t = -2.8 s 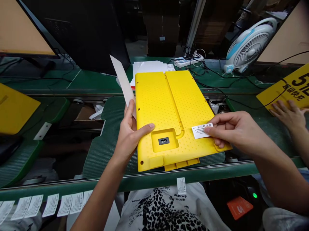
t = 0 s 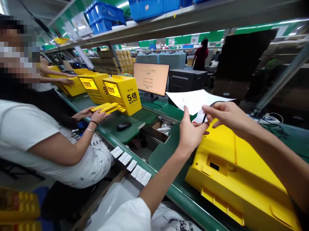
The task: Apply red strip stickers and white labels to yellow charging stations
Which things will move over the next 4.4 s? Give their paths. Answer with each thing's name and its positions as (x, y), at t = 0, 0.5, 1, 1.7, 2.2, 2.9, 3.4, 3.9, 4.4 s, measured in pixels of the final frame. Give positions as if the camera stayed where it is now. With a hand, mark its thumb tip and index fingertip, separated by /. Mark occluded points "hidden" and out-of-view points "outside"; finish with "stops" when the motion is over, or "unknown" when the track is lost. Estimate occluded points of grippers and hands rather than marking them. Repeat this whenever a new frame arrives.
yellow charging station: (237, 180) (237, 180) (237, 180) (237, 180) (237, 180) (237, 180) (237, 180) (237, 180) (233, 146)
white backing sheet: (196, 101) (208, 87) (202, 91) (160, 131) (164, 142) (176, 146) (176, 141) (191, 125) (198, 123)
small white printed label: (193, 94) (197, 85) (176, 96) (155, 124) (164, 135) (172, 145) (192, 145) (261, 177) (260, 178)
black power cable: (207, 114) (212, 154) (239, 134) (208, 143) (210, 143) hidden hidden (211, 143) (211, 143)
left hand: (212, 121)/(185, 105) (223, 112)/(200, 90) (181, 102)/(183, 102) (155, 131)/(151, 126) (162, 145)/(162, 138) (169, 147)/(172, 139) (167, 144)/(168, 138) (195, 143)/(192, 135) (209, 157)/(200, 141)
right hand: (200, 110)/(207, 118) (196, 179)/(195, 174) (225, 156)/(221, 157) (214, 159)/(220, 167) (214, 162)/(215, 166) (181, 147)/(177, 150) (205, 149)/(201, 151) (260, 178)/(270, 182) (262, 180)/(269, 181)

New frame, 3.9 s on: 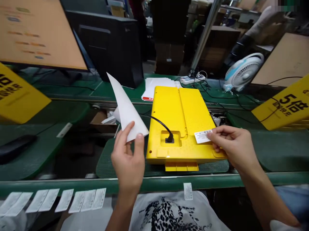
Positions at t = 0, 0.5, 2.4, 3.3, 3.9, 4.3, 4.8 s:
white backing sheet: (127, 110) (138, 103) hidden (143, 105) stops
left hand: (139, 134)/(134, 124) (161, 140)/(148, 125) unknown

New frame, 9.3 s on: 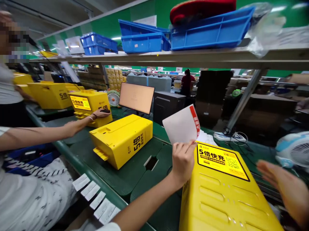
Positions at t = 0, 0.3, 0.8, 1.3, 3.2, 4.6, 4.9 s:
white backing sheet: (181, 126) (190, 151) (170, 196) (153, 227) hidden hidden hidden
red strip sticker: (195, 120) (212, 140) (212, 199) (196, 212) hidden (228, 172) (228, 173)
left hand: (193, 150)/(199, 146) (218, 174)/(220, 171) (202, 150)/(200, 149) (200, 170)/(203, 163) (114, 189)/(117, 181) (203, 164)/(204, 162) (202, 164)/(202, 160)

